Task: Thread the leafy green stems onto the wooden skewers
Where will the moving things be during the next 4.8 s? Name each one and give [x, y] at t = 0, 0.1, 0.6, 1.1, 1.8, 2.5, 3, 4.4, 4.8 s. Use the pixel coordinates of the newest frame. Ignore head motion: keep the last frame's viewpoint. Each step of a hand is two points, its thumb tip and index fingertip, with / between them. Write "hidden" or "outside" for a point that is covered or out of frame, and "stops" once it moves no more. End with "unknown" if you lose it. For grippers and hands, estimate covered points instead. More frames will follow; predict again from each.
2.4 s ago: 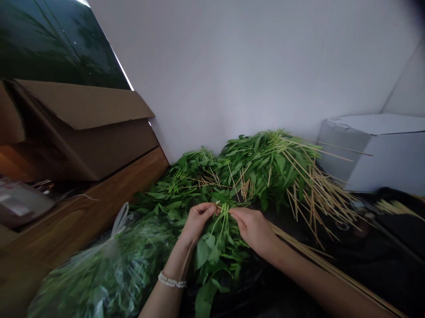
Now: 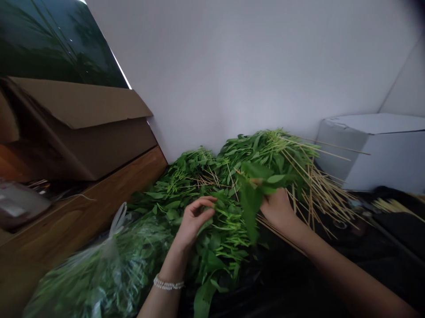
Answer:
wooden skewer with leafy greens: [260, 185] [246, 186] [237, 198] [230, 206] [229, 208] [228, 209] [226, 206] [245, 155] [248, 154]
leafy green stem: hidden [201, 210] [207, 202] [210, 210] [214, 217] [217, 219] hidden hidden hidden
left hand: [214, 210]/[214, 208] [205, 205]/[204, 202] [206, 202]/[206, 197] [210, 204]/[209, 199] [213, 205]/[212, 202] [217, 207]/[216, 206] [214, 205]/[213, 203] [226, 204]/[229, 204] [224, 211]/[230, 211]
right hand: [255, 190]/[247, 191] [252, 189]/[245, 190] [241, 200]/[235, 204] [237, 208]/[234, 216] [235, 211]/[230, 216] [234, 212]/[228, 216] [237, 210]/[233, 214] [268, 176]/[261, 175] [272, 177]/[261, 170]

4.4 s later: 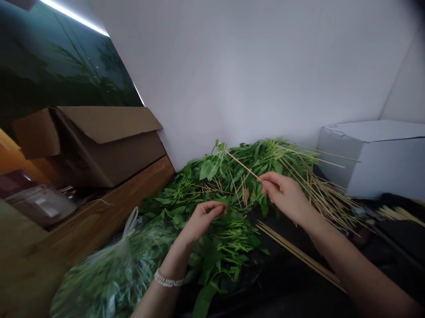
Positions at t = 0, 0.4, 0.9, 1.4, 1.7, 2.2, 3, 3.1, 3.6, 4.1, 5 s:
wooden skewer with leafy greens: [242, 164] [244, 163] [244, 161] [220, 177] [206, 169] [207, 165] [216, 170] [206, 174] stops
leafy green stem: hidden hidden hidden hidden hidden hidden [224, 152] [221, 150] [216, 209] [218, 218] [219, 220]
left hand: [226, 208]/[229, 208] [223, 214]/[229, 215] [189, 196]/[191, 193] [244, 199]/[244, 195] [222, 178]/[223, 180] [214, 169]/[215, 167] [221, 155]/[223, 154] [216, 151]/[218, 149] [213, 198]/[215, 193] [212, 207]/[215, 202] [215, 209]/[218, 205]
right hand: [263, 183]/[258, 182] [266, 184]/[257, 178] [269, 184]/[259, 176] [245, 202]/[239, 182] [248, 198]/[245, 176] [262, 184]/[261, 164] [266, 181]/[262, 166] [265, 182]/[260, 173] [267, 232]/[268, 226] [273, 227]/[271, 228] [266, 213]/[264, 216]

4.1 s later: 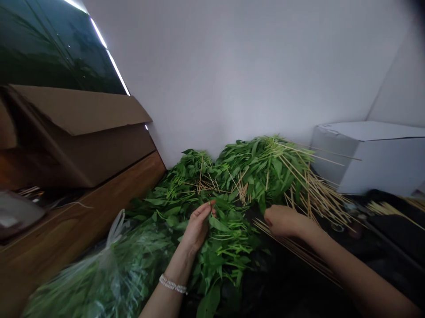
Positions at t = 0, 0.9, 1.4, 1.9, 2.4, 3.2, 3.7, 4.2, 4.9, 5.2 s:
wooden skewer with leafy greens: hidden hidden [274, 233] [267, 227] [239, 214] [236, 218] [237, 218] [234, 221] [250, 194] [257, 187]
leafy green stem: [218, 219] [219, 222] [219, 222] [222, 220] [221, 223] [222, 224] [222, 223] [221, 224] [229, 199] [235, 189]
left hand: [212, 208]/[213, 202] [215, 210]/[216, 205] [215, 210]/[217, 206] [218, 213]/[219, 208] [219, 214]/[219, 209] [220, 216]/[221, 212] [220, 215]/[220, 210] [219, 215]/[219, 214] [214, 212]/[214, 212] [236, 238]/[235, 232]
right hand: [274, 226]/[271, 227] [267, 212]/[264, 215] [272, 232]/[267, 229] [265, 223]/[263, 225] [240, 214]/[233, 215] [239, 218]/[231, 220] [238, 218]/[230, 221] [236, 222]/[227, 223] [252, 196]/[245, 195] [259, 189]/[253, 187]

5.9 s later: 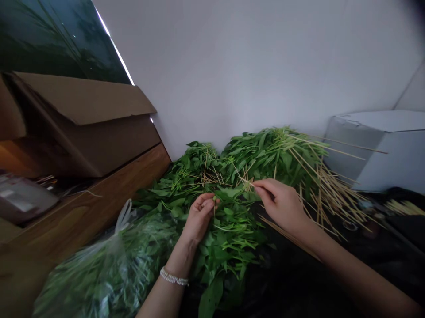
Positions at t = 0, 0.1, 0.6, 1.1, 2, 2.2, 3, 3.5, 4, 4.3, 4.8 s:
wooden skewer with leafy greens: [256, 188] [253, 192] [238, 209] [237, 211] [236, 214] [236, 215] [266, 176] [262, 182] [254, 186] [239, 204] [235, 208]
leafy green stem: [236, 192] [234, 199] [228, 217] [228, 218] hidden hidden hidden hidden hidden hidden hidden
leafy green stem: [215, 216] [214, 218] [216, 222] [216, 223] [219, 224] [221, 224] hidden hidden hidden hidden hidden
leafy green stem: hidden hidden hidden hidden hidden hidden hidden [240, 236] [218, 208] [220, 209] [221, 211]
left hand: [215, 202]/[214, 197] [214, 202]/[213, 196] [218, 204]/[216, 199] [220, 206]/[217, 200] [222, 206]/[222, 205] [226, 209]/[225, 208] [241, 227]/[244, 226] [242, 235]/[242, 230] [213, 200]/[217, 201] [219, 202]/[219, 198] [220, 205]/[219, 200]
right hand: [258, 188]/[251, 188] [254, 193]/[248, 194] [240, 211]/[233, 212] [239, 213]/[232, 214] [238, 214]/[231, 217] [238, 215]/[231, 219] [270, 179]/[263, 176] [264, 183]/[257, 181] [257, 190]/[249, 189] [245, 206]/[236, 205] [241, 211]/[234, 212]

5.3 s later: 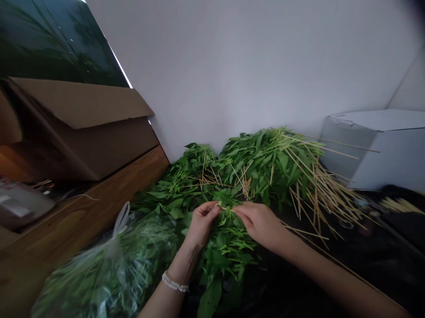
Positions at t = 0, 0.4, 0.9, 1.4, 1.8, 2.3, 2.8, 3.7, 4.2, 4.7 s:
wooden skewer with leafy greens: [233, 210] [233, 213] [239, 200] [240, 199] [237, 204] [235, 203] [231, 207] [230, 209] stops
leafy green stem: hidden hidden hidden [221, 209] [211, 210] [212, 208] [216, 210] stops
left hand: [220, 207]/[219, 204] [226, 210]/[224, 204] [219, 206]/[213, 205] [222, 209]/[222, 206] [209, 200]/[209, 196] [209, 201]/[210, 197] [214, 204]/[213, 200] [215, 204]/[216, 202] [216, 204]/[217, 204] [220, 207]/[219, 206]
right hand: [239, 213]/[232, 217] [238, 214]/[231, 218] [244, 203]/[238, 205] [246, 201]/[240, 203] [244, 207]/[238, 209] [242, 206]/[236, 210] [238, 210]/[233, 213] [238, 212]/[231, 216] [238, 213]/[231, 217] [239, 214]/[232, 220]

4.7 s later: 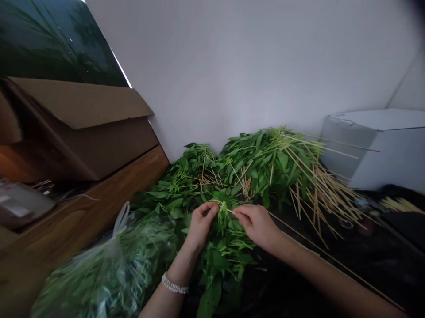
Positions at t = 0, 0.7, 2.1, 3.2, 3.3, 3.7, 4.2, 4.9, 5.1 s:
wooden skewer with leafy greens: [230, 211] [228, 211] [232, 213] [275, 163] [271, 166] [263, 172] [249, 188] [234, 208] [233, 208]
leafy green stem: hidden hidden hidden hidden hidden [237, 241] [222, 217] [208, 222] [209, 222]
left hand: [220, 207]/[219, 206] [223, 210]/[220, 209] [220, 208]/[221, 208] [228, 216]/[226, 214] [236, 228]/[236, 227] [234, 241]/[243, 239] [213, 206]/[210, 203] [216, 205]/[217, 201] [216, 205]/[217, 202]
right hand: [238, 214]/[232, 220] [235, 214]/[230, 219] [237, 215]/[234, 222] [275, 168]/[271, 170] [272, 170]/[268, 171] [265, 176]/[260, 177] [252, 192]/[249, 196] [239, 211]/[235, 218] [239, 211]/[235, 219]

